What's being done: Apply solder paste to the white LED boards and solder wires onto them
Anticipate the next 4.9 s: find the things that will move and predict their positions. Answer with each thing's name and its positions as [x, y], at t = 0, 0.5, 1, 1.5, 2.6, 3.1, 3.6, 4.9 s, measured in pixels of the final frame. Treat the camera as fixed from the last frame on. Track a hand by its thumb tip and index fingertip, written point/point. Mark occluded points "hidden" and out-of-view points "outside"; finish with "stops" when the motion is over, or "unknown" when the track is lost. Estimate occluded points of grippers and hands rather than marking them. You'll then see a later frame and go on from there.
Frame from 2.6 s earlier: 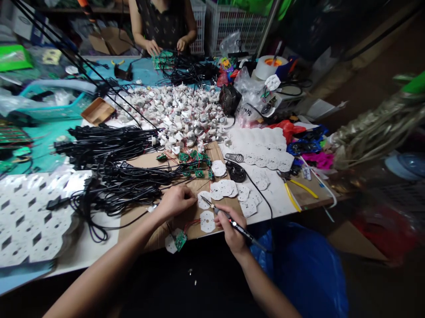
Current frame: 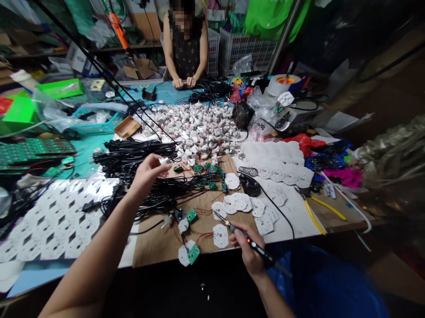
left hand: [171, 166]/[165, 163] [193, 195]/[196, 190] [199, 201]/[198, 194] [210, 212]/[208, 215] stops

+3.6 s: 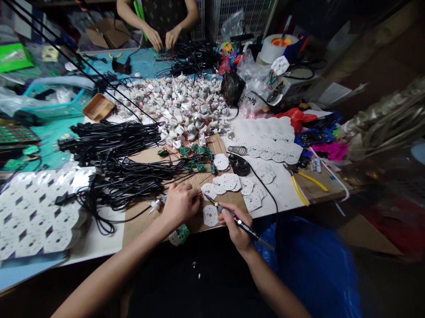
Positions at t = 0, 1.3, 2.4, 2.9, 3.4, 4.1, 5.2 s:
soldering iron: [238, 221] [239, 220] [238, 221] [237, 220] [245, 216] [252, 217] [265, 213]
white octagonal LED board: [209, 192] [209, 192] [209, 192] [209, 192] [209, 192] [211, 216] [211, 216]
left hand: [198, 196]/[196, 200] [197, 194]/[198, 198] [197, 195]/[195, 199] [197, 195]/[196, 200] [199, 195]/[198, 198] [196, 213]/[195, 217] [185, 176]/[187, 172]
right hand: [225, 210]/[220, 203] [227, 209]/[222, 203] [225, 210]/[220, 203] [225, 210]/[220, 204] [232, 204]/[226, 201] [245, 206]/[238, 202] [254, 198]/[247, 193]

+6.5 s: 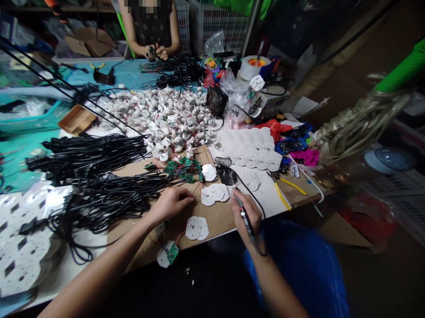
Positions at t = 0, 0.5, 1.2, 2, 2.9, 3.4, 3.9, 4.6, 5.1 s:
soldering iron: [244, 215] [212, 215] [207, 219] [227, 233] [222, 233] [222, 234] [226, 229] stops
white octagonal LED board: [208, 196] [203, 197] [196, 205] [201, 203] stops
white octagonal LED board: [216, 192] [216, 192] [204, 196] [206, 193] stops
right hand: [233, 200]/[230, 190] [208, 207]/[202, 197] [204, 210]/[197, 198] [219, 224]/[213, 218] [212, 223]/[207, 216] stops

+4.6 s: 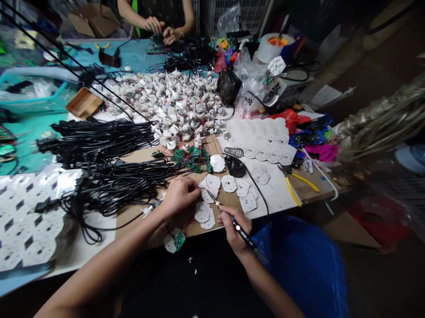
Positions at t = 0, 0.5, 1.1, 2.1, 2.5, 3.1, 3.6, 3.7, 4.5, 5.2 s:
soldering iron: [233, 221] [231, 220] [231, 221] [232, 221] [231, 219] [237, 226] [240, 223] [241, 222] [248, 223] [245, 224]
left hand: [197, 189]/[197, 192] [196, 189]/[197, 193] [196, 190]/[197, 192] [197, 190]/[197, 194] [197, 190]/[197, 194] [198, 190]/[197, 194] [197, 190]/[197, 193] [194, 184]/[193, 186] [164, 147]/[170, 140] [171, 172]/[165, 158]
right hand: [225, 213]/[220, 207] [222, 213]/[217, 207] [223, 214]/[218, 208] [224, 213]/[219, 208] [223, 212]/[218, 207] [226, 212]/[220, 207] [230, 211]/[224, 206] [231, 210]/[226, 206] [235, 207]/[230, 203] [232, 208]/[226, 205]

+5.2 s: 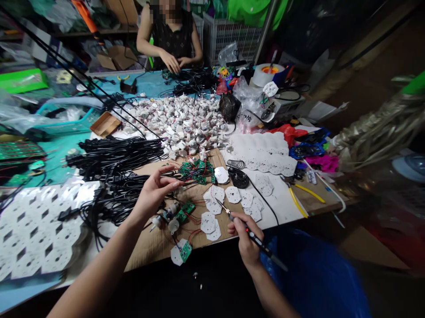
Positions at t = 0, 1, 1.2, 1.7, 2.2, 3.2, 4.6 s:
soldering iron: [250, 234] [247, 238] [246, 238] [242, 236] [241, 236] [247, 237] [241, 238]
left hand: [180, 182]/[175, 170] [206, 199]/[203, 204] [206, 201]/[203, 205] [206, 201]/[203, 204] [206, 201]/[203, 204] [199, 201]/[203, 198] [205, 204]/[203, 210]
right hand: [237, 218]/[231, 215] [235, 223]/[230, 218] [234, 223]/[228, 218] [230, 224]/[224, 218] [229, 224]/[224, 218] [235, 222]/[229, 216] [229, 227]/[224, 221]

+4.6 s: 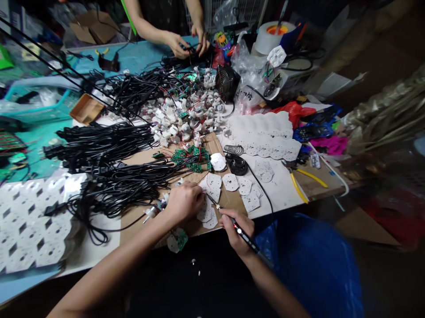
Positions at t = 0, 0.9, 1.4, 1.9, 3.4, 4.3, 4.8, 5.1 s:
soldering iron: [237, 227] [245, 226] [260, 227] [257, 224] [256, 200] [255, 201] [256, 204] [236, 212]
white octagonal LED board: [210, 193] [209, 193] [204, 212] stops
black cord with green circuit board: hidden hidden [194, 168] [194, 168] [193, 172] [188, 180] [186, 183] [187, 186]
left hand: [200, 193]/[198, 199] [200, 192]/[199, 193] [197, 204]/[199, 205] [193, 183]/[195, 184] [202, 170]/[205, 172] [199, 181]/[198, 185] [199, 181]/[199, 184] [202, 188]/[201, 190]
right hand: [225, 216]/[220, 211] [233, 213]/[226, 208] [245, 211]/[238, 206] [244, 210]/[238, 205] [245, 184]/[243, 179] [243, 185]/[241, 179] [244, 187]/[241, 181] [228, 200]/[225, 190]

